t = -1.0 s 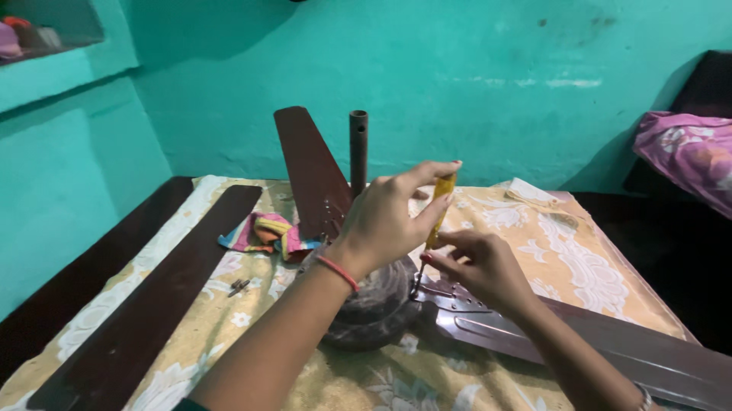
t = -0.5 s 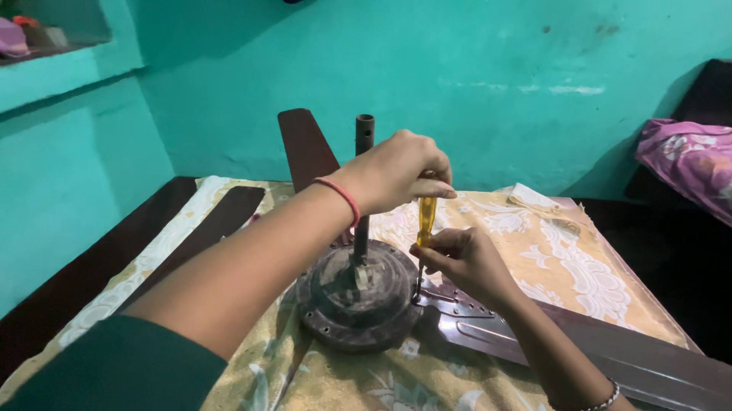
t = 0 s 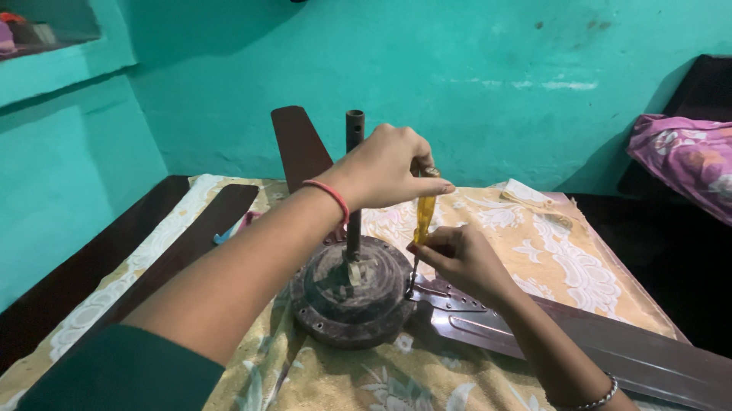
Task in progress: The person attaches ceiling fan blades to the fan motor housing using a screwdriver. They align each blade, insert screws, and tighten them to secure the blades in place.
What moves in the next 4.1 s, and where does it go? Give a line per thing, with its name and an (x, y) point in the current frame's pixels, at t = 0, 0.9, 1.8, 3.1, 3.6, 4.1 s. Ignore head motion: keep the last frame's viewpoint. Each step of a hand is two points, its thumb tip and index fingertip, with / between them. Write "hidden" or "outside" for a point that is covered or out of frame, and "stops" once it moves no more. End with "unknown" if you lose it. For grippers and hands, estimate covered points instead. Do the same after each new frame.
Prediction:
left hand: (442, 188)/(426, 177) (455, 186)/(444, 176) (450, 187)/(435, 174) (467, 185)/(449, 170) (465, 179)/(450, 166) (465, 184)/(456, 175)
right hand: (414, 249)/(419, 258) (420, 249)/(427, 246) (421, 254)/(422, 243) (417, 252)/(425, 255) (418, 255)/(422, 253) (416, 257)/(416, 252)

